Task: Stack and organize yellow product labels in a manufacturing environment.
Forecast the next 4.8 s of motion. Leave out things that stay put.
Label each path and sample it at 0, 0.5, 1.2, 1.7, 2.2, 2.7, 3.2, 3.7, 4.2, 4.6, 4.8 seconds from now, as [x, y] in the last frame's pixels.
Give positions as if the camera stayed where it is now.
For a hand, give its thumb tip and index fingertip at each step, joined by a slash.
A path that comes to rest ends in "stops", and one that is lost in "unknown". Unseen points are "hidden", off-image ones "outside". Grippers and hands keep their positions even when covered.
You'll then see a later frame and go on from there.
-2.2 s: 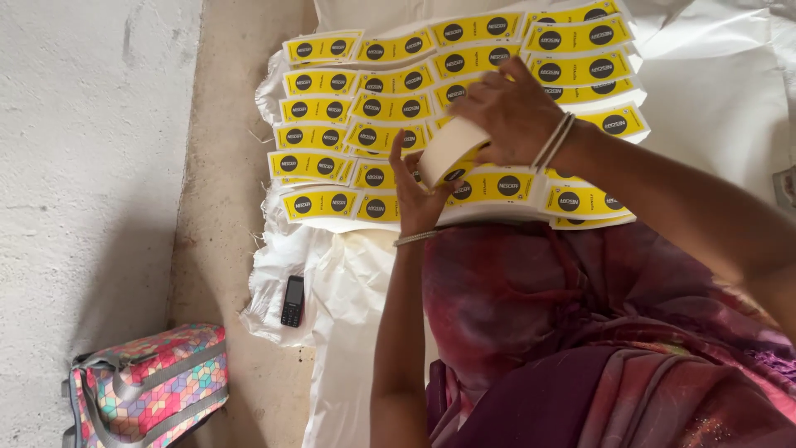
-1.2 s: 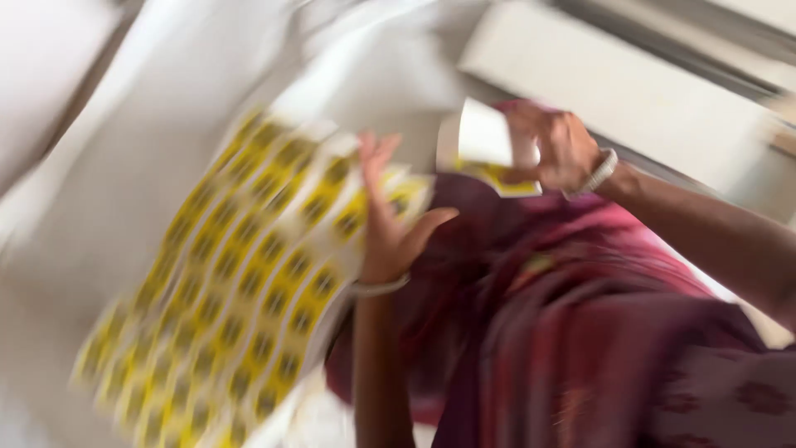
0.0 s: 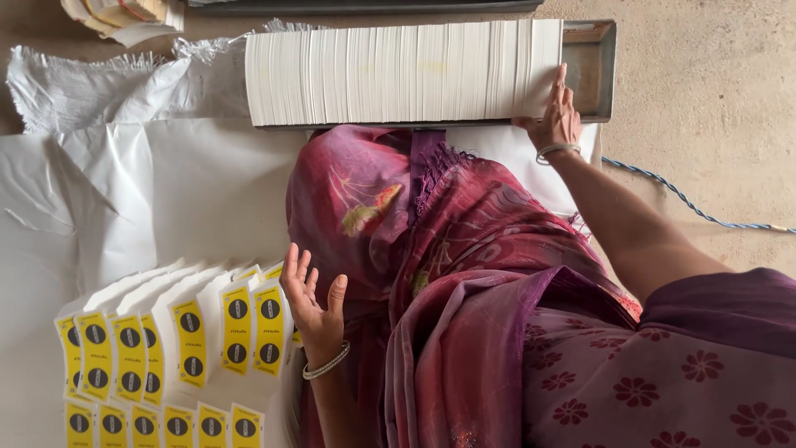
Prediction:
stack of yellow Nescafe labels: [545, 70] [561, 69] [561, 69] hidden hidden hidden hidden hidden hidden hidden hidden
stack of yellow Nescafe labels: [252, 329] [252, 329] [252, 329] [252, 329] [252, 329] [252, 329] [252, 329] [252, 329] [252, 329] [238, 331] [232, 339]
left hand: [343, 275]/[294, 248] [343, 280]/[295, 255] [334, 298]/[287, 279] [388, 427]/[380, 401] outside outside outside [187, 405]/[180, 399] [207, 361]/[204, 352] [203, 364]/[200, 347] [204, 372]/[195, 353]
right hand: [513, 127]/[570, 64] [527, 87]/[595, 47] [540, 50]/[568, 60] [359, 57]/[344, 50] [266, 406]/[238, 388] [242, 406]/[233, 386] [247, 344]/[229, 338] [252, 307]/[254, 271] [248, 297]/[262, 278] [241, 310]/[256, 291] [238, 318]/[245, 300]

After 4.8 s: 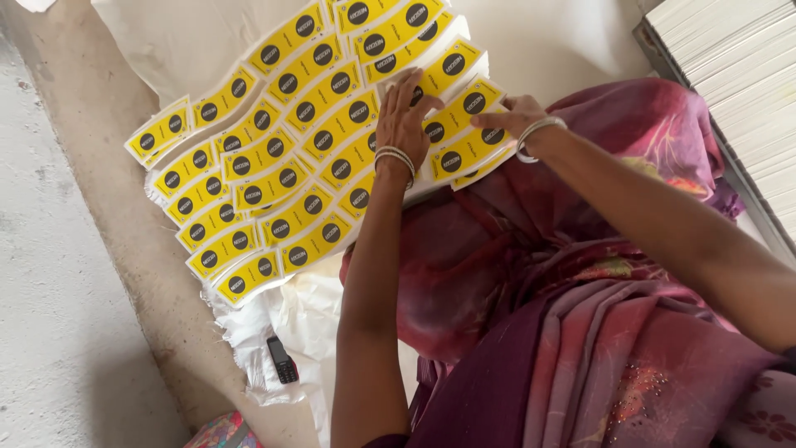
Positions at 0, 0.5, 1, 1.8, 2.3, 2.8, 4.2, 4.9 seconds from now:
stack of yellow Nescafe labels: [468, 132] [458, 156] [468, 156] [463, 130] [456, 120] [454, 164] [510, 240] [540, 282]
left hand: [416, 127]/[436, 107] [478, 96]/[486, 89] [512, 84]/[477, 101] [488, 86]/[488, 81] [416, 123]/[388, 76] [417, 130]/[389, 81] [507, 258]/[468, 217] [520, 256]/[476, 233]
right hand: [472, 123]/[476, 116] [468, 155]/[496, 129] [473, 159]/[500, 136] [467, 130]/[474, 103] [455, 113]/[476, 96] [463, 180]/[488, 159] [529, 255]/[544, 216] [525, 265]/[542, 222]

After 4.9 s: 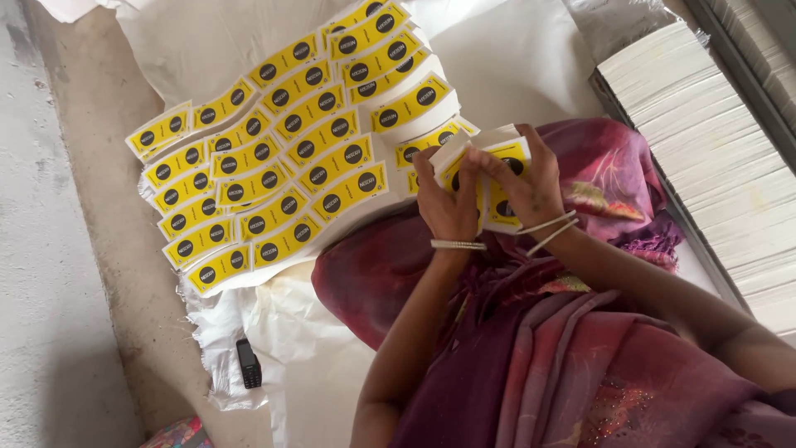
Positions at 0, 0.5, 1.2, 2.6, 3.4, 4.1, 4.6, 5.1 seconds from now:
stack of yellow Nescafe labels: [485, 177] [489, 204] [487, 215] [464, 222] [301, 185] [291, 190] [299, 180] [294, 181]
left hand: [471, 153]/[439, 148] [451, 160]/[449, 158] [454, 182]/[463, 178] [427, 190]/[436, 189] [248, 225]/[261, 193] [331, 192]/[240, 176] [321, 209]/[233, 183] [305, 205]/[211, 189]
right hand: [474, 158]/[490, 136] [495, 160]/[486, 149] [482, 187]/[479, 176] [438, 197]/[445, 154] [347, 203]/[273, 162] [311, 184]/[238, 180] [352, 178]/[298, 148] [350, 185]/[299, 145]

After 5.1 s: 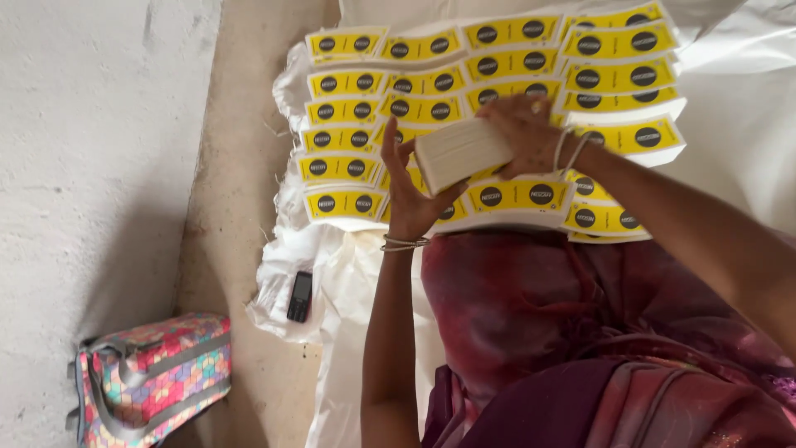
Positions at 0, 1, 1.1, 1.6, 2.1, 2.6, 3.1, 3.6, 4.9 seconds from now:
stack of yellow Nescafe labels: [463, 153] [494, 145] [492, 145] [468, 138] [464, 146] [471, 146] [489, 142] [629, 206] outside
left hand: [471, 185]/[395, 119] [481, 190]/[452, 118] [481, 188]/[454, 119] [485, 172]/[436, 91] [471, 188]/[404, 108] [477, 185]/[434, 114] [484, 180]/[437, 106] [606, 237]/[614, 150] [701, 374]/[754, 347]
right hand: [500, 184]/[479, 119] [513, 126]/[526, 72] [488, 163]/[498, 80] [477, 191]/[480, 122] [494, 183]/[487, 116] [501, 169]/[475, 102] [522, 168]/[500, 106] [618, 246]/[659, 180] outside

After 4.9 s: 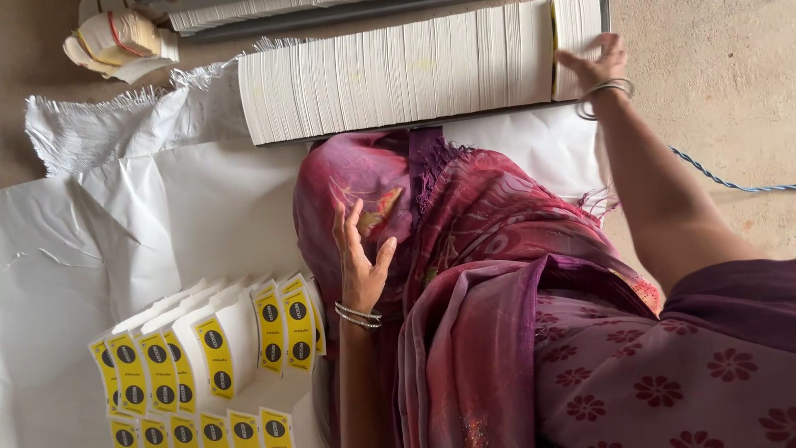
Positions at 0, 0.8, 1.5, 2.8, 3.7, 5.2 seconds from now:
stack of yellow Nescafe labels: [296, 329] [296, 329] [296, 329] [296, 329] [290, 307] [311, 330]
left hand: [393, 239]/[356, 202] [395, 245]/[364, 210] [395, 249]/[364, 215] [344, 326]/[316, 312] [245, 346]/[219, 332] [296, 340]/[283, 330]
right hand: [559, 64]/[609, 36] [551, 62]/[599, 36] [538, 100]/[595, 35] [305, 203]/[285, 178] [304, 272]/[297, 264] [311, 313]/[301, 299]

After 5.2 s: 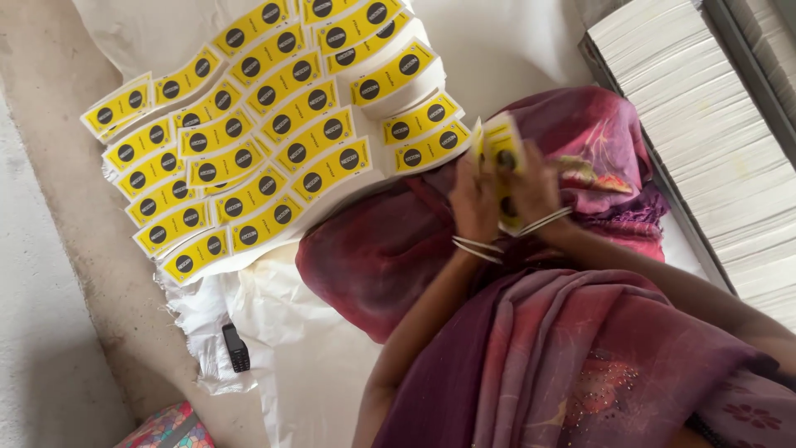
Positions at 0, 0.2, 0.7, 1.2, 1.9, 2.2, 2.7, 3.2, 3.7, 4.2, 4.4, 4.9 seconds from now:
stack of yellow Nescafe labels: [502, 172] [501, 166] [505, 217] [455, 121] [458, 142] [512, 109] [496, 175] [491, 143] [454, 163] [301, 181] [311, 189] [299, 183]
left hand: [482, 162]/[474, 147] [448, 156]/[473, 153] [507, 202]/[519, 184] [441, 127]/[445, 108] [405, 65]/[409, 48] [467, 92]/[463, 65] [459, 137]/[480, 133] [495, 143]/[466, 125] [416, 151]/[441, 130] [239, 255]/[241, 210] [262, 236]/[265, 199] [334, 182]/[261, 171]
right hand: [502, 165]/[510, 150] [530, 142]/[530, 144] [485, 164]/[473, 169] [465, 135]/[475, 118] [467, 163]/[473, 158] [548, 120]/[538, 116] [507, 148]/[508, 124] [498, 147]/[511, 144] [455, 162]/[458, 135] [329, 184]/[301, 153] [343, 183]/[298, 170] [308, 174]/[285, 169]

